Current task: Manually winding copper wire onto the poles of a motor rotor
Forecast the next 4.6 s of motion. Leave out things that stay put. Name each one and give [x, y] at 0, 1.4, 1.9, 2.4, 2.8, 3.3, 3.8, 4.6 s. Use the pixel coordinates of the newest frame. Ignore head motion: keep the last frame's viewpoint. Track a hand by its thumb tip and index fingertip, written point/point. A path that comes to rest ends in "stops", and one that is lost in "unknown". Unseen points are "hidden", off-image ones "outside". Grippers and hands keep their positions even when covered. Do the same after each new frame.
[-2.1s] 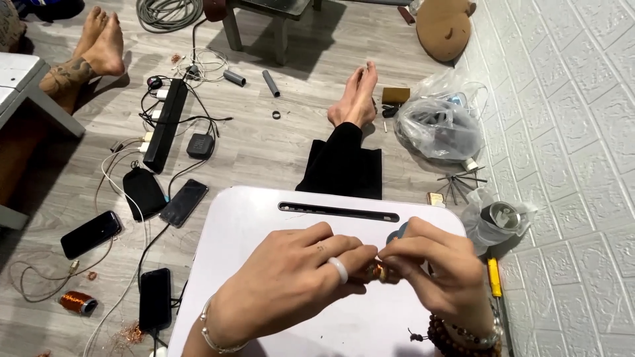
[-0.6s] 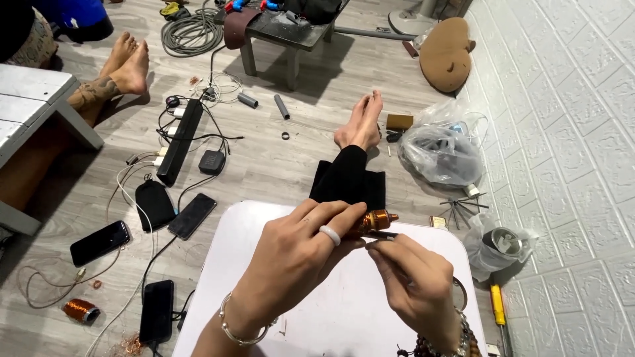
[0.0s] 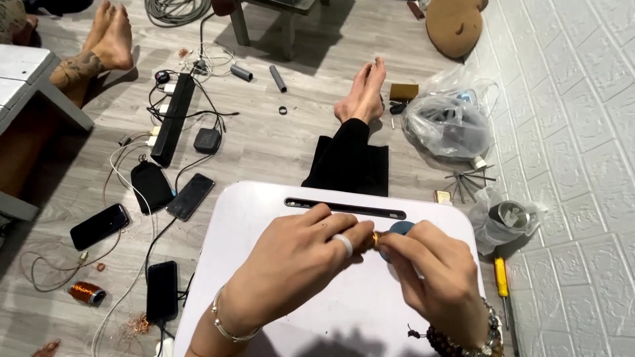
copper-wound motor rotor: [367, 241] [363, 210] [306, 197] [303, 196] [359, 217] [367, 202] [376, 245] [379, 228]
blue spool of copper wire: [398, 238] [394, 247] [410, 234] [436, 237] [452, 232] stops
left hand: [359, 255]/[367, 223] [357, 225]/[356, 197] [309, 212]/[304, 178] [310, 209]/[302, 177] [357, 236]/[357, 202] [364, 223]/[362, 184] [376, 251]/[377, 225] [372, 245]/[375, 208]
right hand: [384, 249]/[383, 240] [402, 242]/[401, 245] [409, 229]/[417, 233] [441, 209]/[456, 222] [369, 228]/[371, 204] [374, 240]/[373, 227] [395, 246]/[395, 238] [381, 241]/[370, 227]

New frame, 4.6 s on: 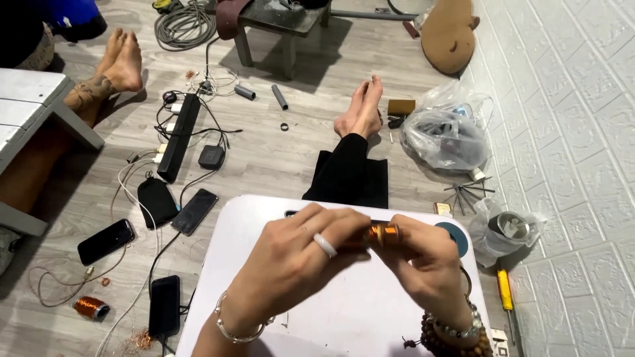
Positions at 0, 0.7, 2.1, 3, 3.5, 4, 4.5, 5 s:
copper-wound motor rotor: [372, 236] [375, 242] [352, 220] [280, 208] [347, 229] [363, 228] [387, 269] [379, 257]
left hand: [367, 253]/[368, 216] [367, 248]/[367, 223] [351, 233]/[354, 203] [288, 220]/[280, 189] [340, 246]/[344, 209] [356, 240]/[355, 215] [375, 276]/[383, 252] [368, 272]/[375, 237]
right hand: [376, 249]/[365, 236] [386, 253]/[385, 244] [441, 239]/[439, 244] [394, 239]/[396, 202] [349, 247]/[345, 237] [375, 255]/[374, 252] [395, 249]/[393, 237] [370, 250]/[364, 241]

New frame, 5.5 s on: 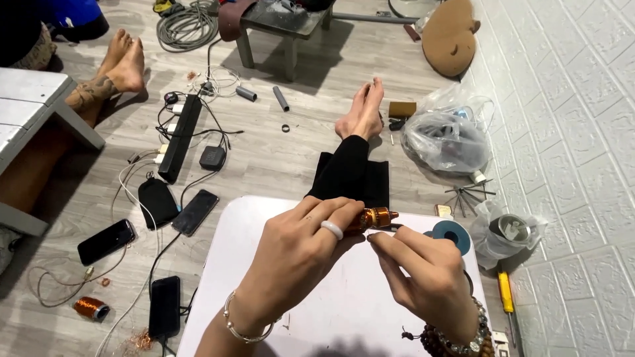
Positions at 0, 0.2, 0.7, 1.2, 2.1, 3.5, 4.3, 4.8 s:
copper-wound motor rotor: [365, 219] [369, 221] [368, 249] [383, 265] [376, 247] [392, 253] hidden hidden
left hand: [360, 235]/[359, 202] [360, 238]/[359, 203] [361, 259]/[362, 230] [369, 277]/[384, 249] [371, 263]/[372, 236] [392, 274]/[390, 236] [376, 247]/[391, 232] [365, 218]/[380, 210]
right hand: [378, 249]/[374, 237] [383, 249]/[379, 239] [380, 245]/[377, 235] [385, 243]/[381, 242] [448, 274]/[452, 260] [401, 272]/[409, 242] [417, 194]/[420, 177] [377, 94]/[373, 104]

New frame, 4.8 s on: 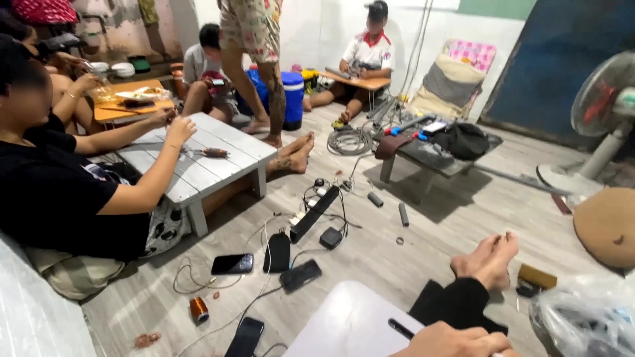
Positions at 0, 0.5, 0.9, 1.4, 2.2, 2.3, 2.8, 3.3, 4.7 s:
copper-wound motor rotor: hidden hidden hidden [387, 264] [351, 262] [373, 276] outside outside outside
left hand: [493, 355]/[513, 355] [505, 343]/[521, 311] [472, 336]/[487, 331] [387, 279]/[396, 249] [363, 271]/[354, 245] [384, 287]/[377, 257] outside outside/[522, 354] outside
right hand: [515, 241]/[507, 249] [516, 241]/[500, 248] [529, 248]/[514, 249] outside outside outside outside outside outside

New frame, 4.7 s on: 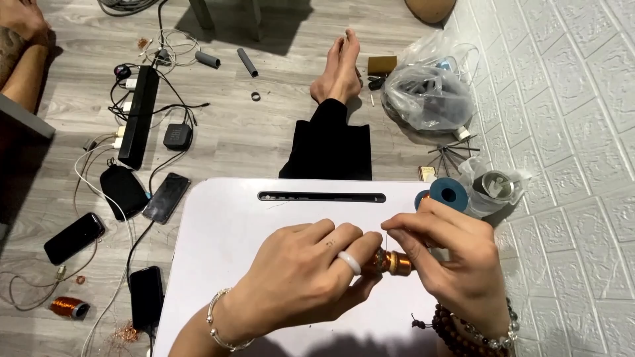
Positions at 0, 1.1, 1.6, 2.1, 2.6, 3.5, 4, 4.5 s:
copper-wound motor rotor: [382, 263] [356, 211] [378, 262] [350, 221] [359, 217] [345, 207] [362, 241] [356, 214]
left hand: [375, 263]/[374, 234] [347, 221]/[343, 183] [366, 268]/[373, 232] [344, 236]/[338, 195] [343, 225]/[347, 192] [339, 226]/[335, 185] [354, 247]/[357, 216] [352, 232]/[349, 193]
right hand: [391, 235]/[387, 227] [374, 247]/[368, 239] [389, 232]/[385, 222] [360, 247]/[352, 224] [372, 242]/[366, 231] [362, 244]/[353, 235] [380, 237]/[372, 224] [367, 227]/[358, 222]

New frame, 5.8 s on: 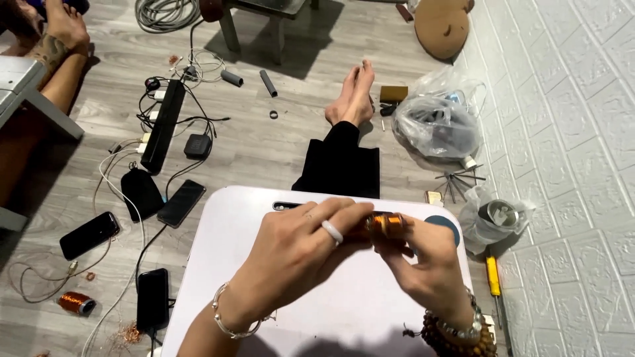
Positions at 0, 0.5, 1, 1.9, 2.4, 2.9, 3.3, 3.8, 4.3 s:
copper-wound motor rotor: [375, 226] [369, 215] [382, 270] [369, 218] [396, 278] [372, 219] [376, 237] [383, 269] [364, 225]
left hand: [368, 240]/[370, 204] [355, 223]/[360, 194] [370, 277]/[378, 246] [358, 228]/[361, 196] [383, 285]/[392, 250] [361, 233]/[363, 196] [361, 244]/[370, 219] [365, 279]/[380, 245] [354, 244]/[359, 203]
right hand: [377, 248]/[368, 229] [378, 257]/[376, 249] [391, 248]/[391, 240] [379, 256]/[376, 247] [404, 248]/[397, 245] [380, 254]/[376, 247] [387, 252]/[383, 248] [391, 247]/[383, 248] [372, 243]/[358, 236]

